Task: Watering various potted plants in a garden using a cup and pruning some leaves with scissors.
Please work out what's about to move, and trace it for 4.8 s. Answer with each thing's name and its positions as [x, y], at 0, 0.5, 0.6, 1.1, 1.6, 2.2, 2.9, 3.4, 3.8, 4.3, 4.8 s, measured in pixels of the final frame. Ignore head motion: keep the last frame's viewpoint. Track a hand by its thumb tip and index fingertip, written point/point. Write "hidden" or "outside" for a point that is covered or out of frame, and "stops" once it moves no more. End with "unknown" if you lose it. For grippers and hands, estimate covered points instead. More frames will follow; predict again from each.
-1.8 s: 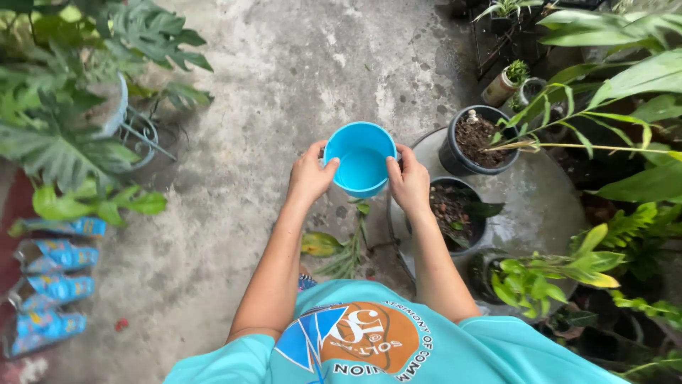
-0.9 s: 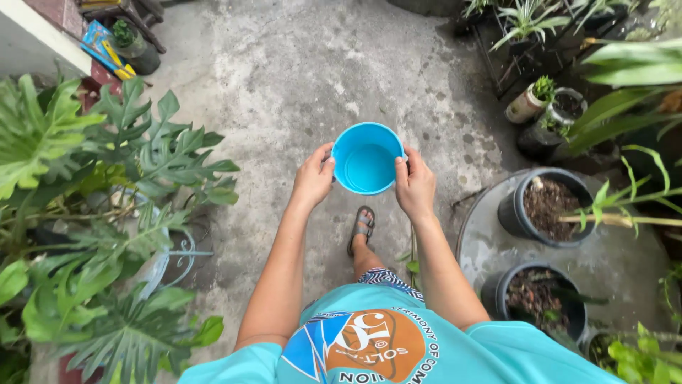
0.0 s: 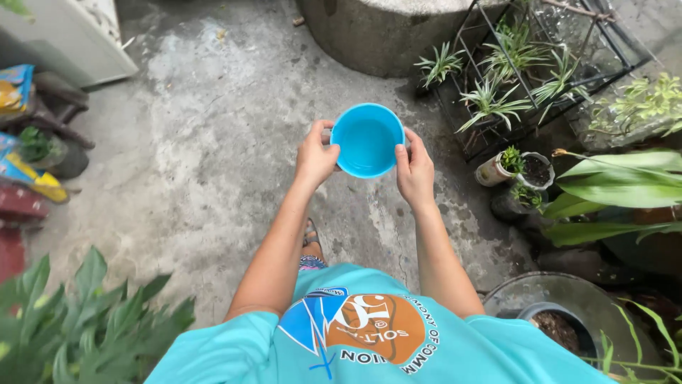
blue plastic cup: [368, 141] [354, 38] [357, 23] outside outside outside outside outside outside outside outside
left hand: [335, 149]/[334, 125] [329, 50]/[327, 31] [333, 37]/[330, 22] outside outside outside outside outside outside outside outside
right hand: [399, 149]/[404, 133] [360, 63]/[362, 42] [356, 55]/[356, 37] outside outside outside outside [378, 9]/[377, 12] outside outside outside

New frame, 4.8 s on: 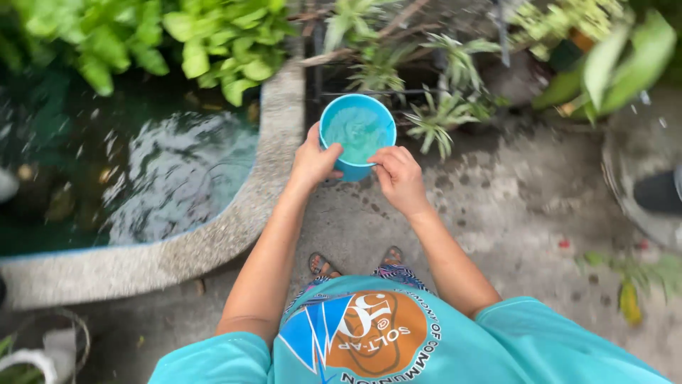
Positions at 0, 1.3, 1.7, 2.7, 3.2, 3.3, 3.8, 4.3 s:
blue plastic cup: [357, 134] outside outside outside outside outside outside outside
left hand: [339, 147]/[323, 120] outside outside outside outside outside outside outside
right hand: [376, 169]/[371, 162] outside outside outside outside outside outside outside

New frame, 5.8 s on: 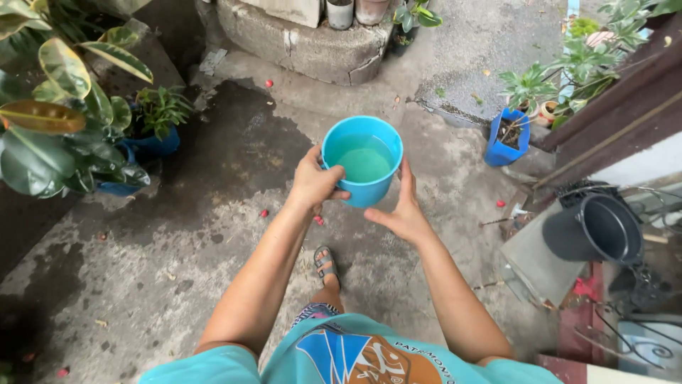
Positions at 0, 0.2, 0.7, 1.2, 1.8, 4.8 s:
blue plastic cup: [362, 159] [360, 102] [380, 2] outside outside hidden
left hand: [342, 170]/[334, 145] [340, 109]/[334, 89] [362, 4]/outside outside outside outside
right hand: [369, 210]/[406, 156] [352, 155]/[402, 99] [360, 40]/outside outside outside unknown

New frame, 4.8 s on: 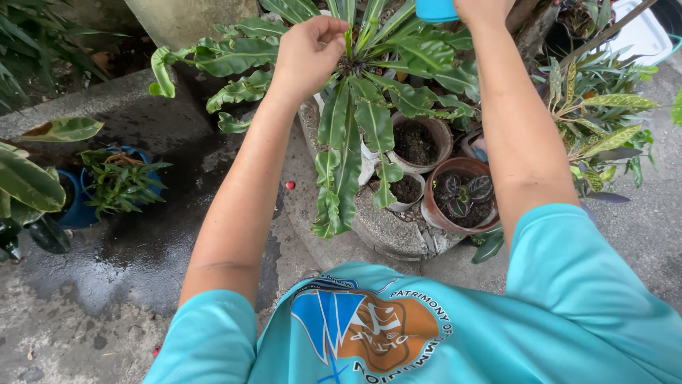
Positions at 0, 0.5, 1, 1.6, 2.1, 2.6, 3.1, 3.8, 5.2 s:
blue plastic cup: hidden hidden [574, 163] [585, 208] [606, 203] [602, 202] [608, 196] [554, 189] [670, 198]
left hand: [341, 41]/[343, 27] [417, 60]/[412, 58] [507, 112]/[489, 112] [540, 172]/[551, 166] [538, 171]/[548, 163] [538, 169]/[548, 163] [537, 176]/[546, 166] [533, 193]/[523, 175] [628, 198]/[638, 179]

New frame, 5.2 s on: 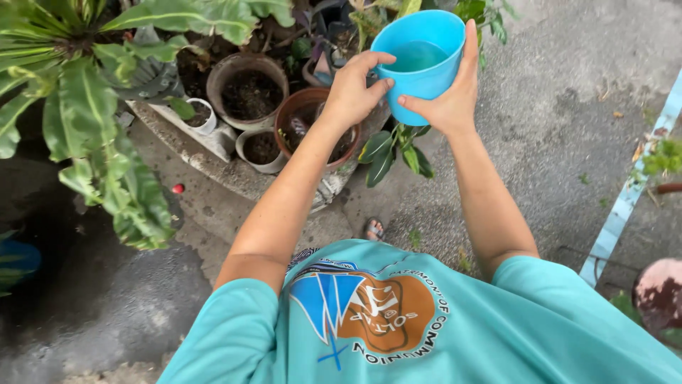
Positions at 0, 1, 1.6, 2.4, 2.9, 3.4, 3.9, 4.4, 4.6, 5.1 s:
blue plastic cup: [420, 66] [456, 3] outside outside [478, 17] [510, 36] [588, 3] outside outside outside
left hand: [391, 83]/[391, 58] [379, 2]/outside [366, 6]/outside [372, 4]/outside [388, 26]/[388, 18] [417, 93]/[415, 87] [424, 128]/[415, 124] [437, 72]/[433, 71] [438, 105]/[430, 106] [461, 70]/[451, 76]
right hand: [400, 97]/[477, 26] [447, 29]/outside outside [437, 13]/outside unknown

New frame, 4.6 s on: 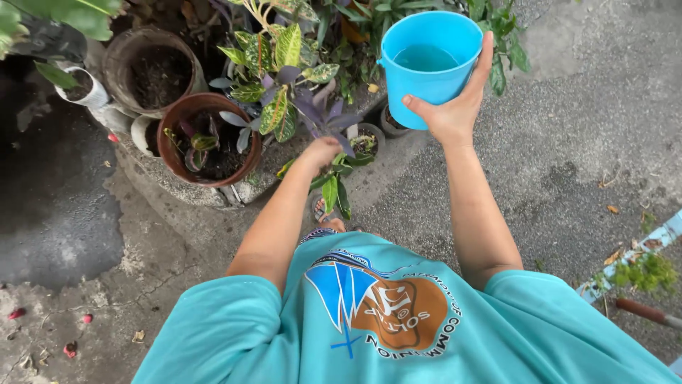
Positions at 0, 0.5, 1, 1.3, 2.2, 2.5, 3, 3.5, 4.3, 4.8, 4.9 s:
blue plastic cup: [429, 67] [353, 27] outside outside outside outside outside outside outside outside outside
left hand: [343, 148]/[341, 145] [335, 130]/[334, 129] [339, 105]/[334, 99] [374, 86]/[366, 78] [400, 18]/[395, 8] outside outside outside outside outside outside
right hand: [406, 96]/[494, 39] [355, 69]/outside outside [408, 25]/outside [489, 5]/outside outside outside outside outside outside outside

